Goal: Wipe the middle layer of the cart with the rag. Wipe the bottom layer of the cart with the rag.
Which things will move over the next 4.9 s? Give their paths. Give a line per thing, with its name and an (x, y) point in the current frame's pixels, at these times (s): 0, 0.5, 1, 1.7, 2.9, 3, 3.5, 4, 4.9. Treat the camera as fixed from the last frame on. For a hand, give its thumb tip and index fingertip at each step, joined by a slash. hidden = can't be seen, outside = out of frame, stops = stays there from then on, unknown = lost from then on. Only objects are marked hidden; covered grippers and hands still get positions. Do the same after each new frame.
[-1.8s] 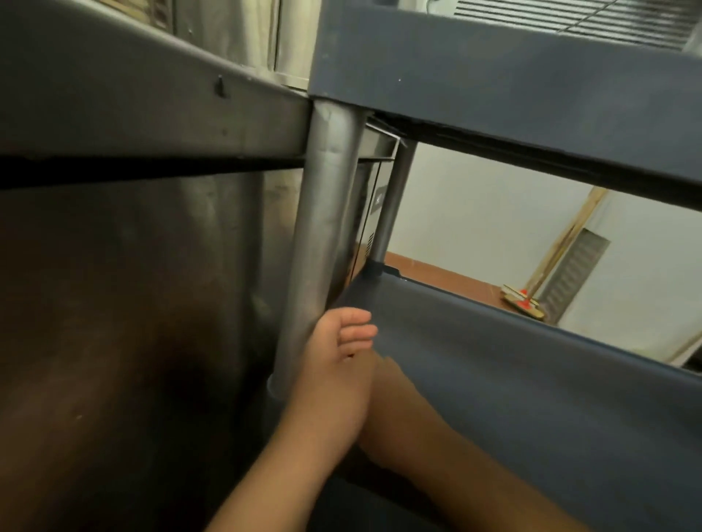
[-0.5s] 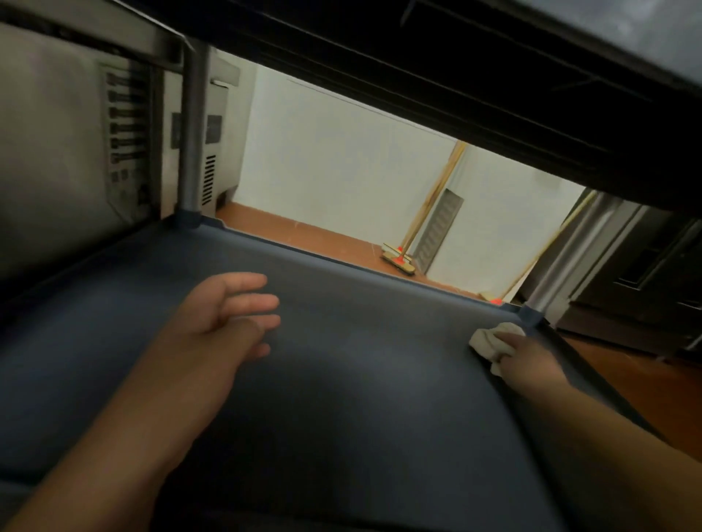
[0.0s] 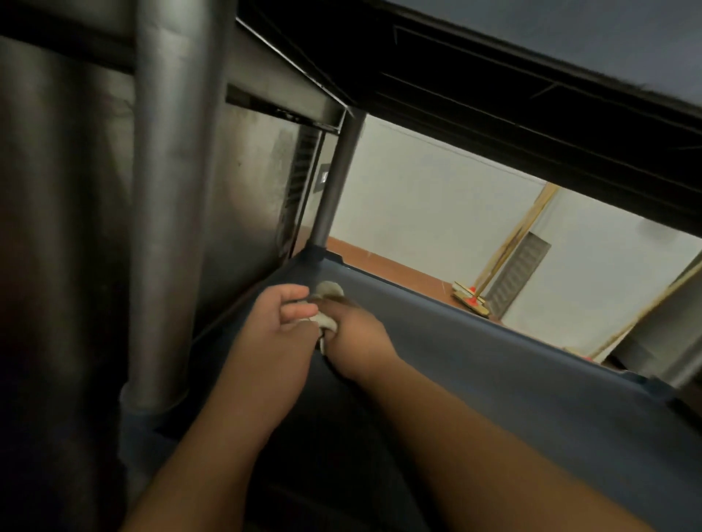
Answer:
off-white cloth rag: (325, 310) (511, 352) (590, 397) (509, 375) (641, 421) (609, 407) (264, 331) (495, 370) outside
left hand: (316, 323)/(315, 288) (461, 342)/(465, 310) (496, 387)/(506, 355) (492, 369)/(503, 385) (505, 429)/(498, 368) (469, 405)/(479, 357) (320, 359)/(333, 315) (397, 409)/(403, 360) outside
right hand: (315, 330)/(304, 311) (518, 375)/(504, 355) (603, 427)/(578, 392) (526, 371)/(505, 361) (649, 432)/(633, 417) (617, 411)/(596, 409) (290, 350)/(278, 341) (502, 382)/(495, 341) outside

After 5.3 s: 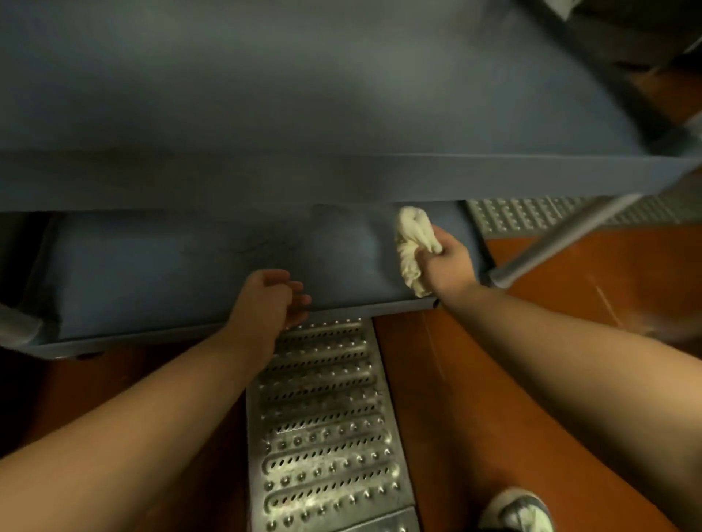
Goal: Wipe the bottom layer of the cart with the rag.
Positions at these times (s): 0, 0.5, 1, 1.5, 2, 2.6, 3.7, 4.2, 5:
off-white cloth rag: (415, 248) (476, 241) (461, 248) (431, 254) (315, 259) (72, 285) (395, 254) (457, 250) (139, 274)
left hand: (284, 299)/(287, 277) (315, 297)/(322, 274) (302, 343)/(306, 317) (246, 313)/(247, 285) (141, 334)/(141, 303) (4, 366)/outside (305, 289)/(303, 270) (330, 291)/(337, 267) (56, 356)/(54, 324)
right hand: (427, 253)/(413, 234) (483, 256)/(480, 227) (469, 268)/(465, 241) (430, 275)/(432, 246) (313, 279)/(316, 250) (77, 308)/(66, 282) (405, 283)/(395, 253) (469, 278)/(461, 248) (148, 307)/(129, 273)

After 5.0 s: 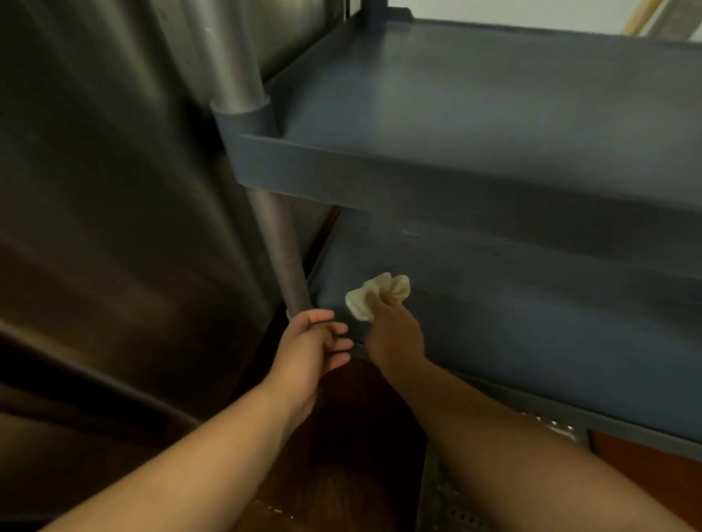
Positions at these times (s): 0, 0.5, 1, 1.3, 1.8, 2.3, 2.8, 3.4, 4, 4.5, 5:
off-white cloth rag: (376, 294) (355, 285) (605, 317) outside outside (469, 292) (324, 264) (515, 280) outside (646, 314) (398, 255)
left hand: (330, 341)/(335, 315) (330, 317)/(339, 300) (519, 343)/(528, 326) (621, 367)/(632, 347) (559, 348)/(570, 325) (384, 321)/(391, 299) (316, 320)/(319, 296) (464, 329)/(468, 305) (590, 360)/(599, 334) (485, 329)/(494, 303) (349, 333)/(353, 304)
right hand: (374, 325)/(368, 291) (363, 312)/(355, 282) (620, 356)/(606, 316) outside outside (469, 326)/(465, 287) (318, 283)/(317, 275) (524, 305)/(518, 272) outside (637, 347)/(630, 313) (396, 284)/(391, 252)

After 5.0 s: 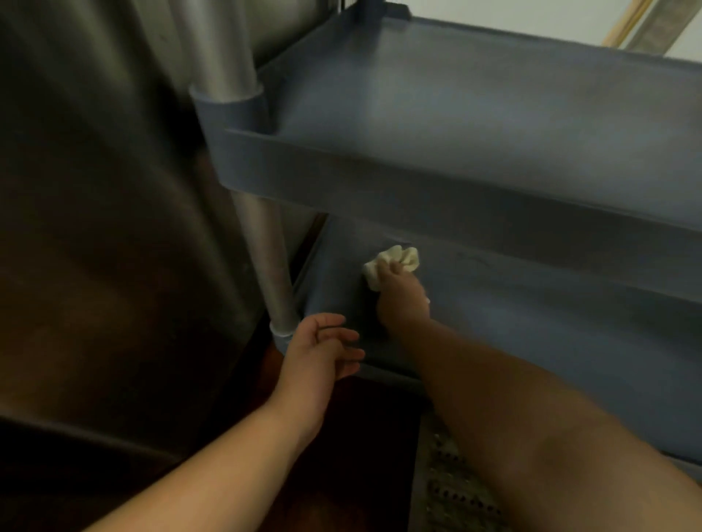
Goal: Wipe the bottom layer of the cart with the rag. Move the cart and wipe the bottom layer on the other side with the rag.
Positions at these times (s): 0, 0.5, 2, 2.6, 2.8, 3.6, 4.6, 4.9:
off-white cloth rag: (389, 264) (382, 280) (605, 370) (321, 308) (315, 287) (415, 318) hidden hidden
left hand: (341, 353)/(346, 321) (371, 351)/(376, 323) (474, 374)/(482, 344) (281, 367)/(285, 335) (280, 366)/(284, 336) (380, 373)/(383, 344) unknown
right hand: (387, 295)/(382, 261) (393, 312)/(384, 276) (573, 402)/(597, 362) (316, 347)/(311, 306) (321, 310)/(315, 278) (440, 328)/(415, 304) unknown

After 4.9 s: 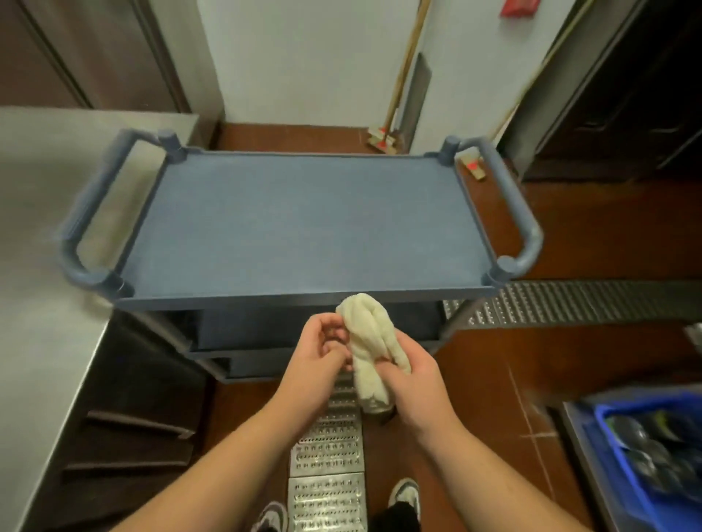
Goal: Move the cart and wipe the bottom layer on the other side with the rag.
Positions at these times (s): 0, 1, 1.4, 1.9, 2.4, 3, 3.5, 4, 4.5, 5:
off-white cloth rag: (371, 349) outside outside outside outside (551, 8) outside (333, 1) (287, 42) (274, 72)
left hand: (346, 355)/(352, 325) outside outside (698, 140)/outside (668, 78)/(675, 62) (506, 18)/(506, 5) (405, 2)/outside (360, 18)/(347, 20) (331, 51)/(321, 46) (324, 63)/(318, 64)
right hand: (366, 360)/(359, 339) outside outside outside outside (556, 4)/outside outside outside/(321, 0) (288, 33)/(277, 48) (274, 62)/(274, 85)

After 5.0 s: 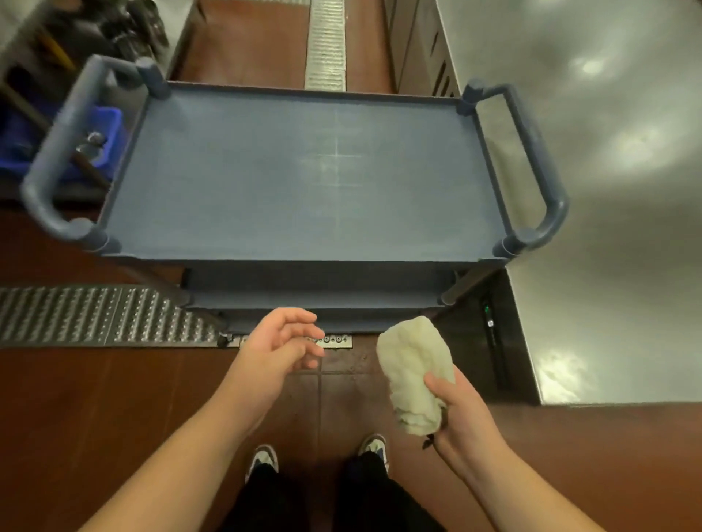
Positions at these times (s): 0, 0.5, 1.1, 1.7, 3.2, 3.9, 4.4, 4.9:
off-white cloth rag: (416, 373) (321, 378) (311, 360) (318, 326) (399, 285) (352, 282) (309, 281) (267, 274)
left hand: (299, 346)/(314, 323) (177, 373)/(188, 348) (263, 364)/(270, 352) (276, 340)/(278, 329) (312, 324)/(316, 317) (265, 327)/(266, 318) (245, 333)/(246, 324) (220, 339)/(219, 330)
right hand: (422, 379)/(410, 356) (321, 385)/(326, 354) (315, 364)/(311, 351) (321, 329)/(318, 321) (395, 292)/(398, 282) (347, 295)/(350, 281) (305, 293)/(308, 282) (266, 286)/(267, 276)

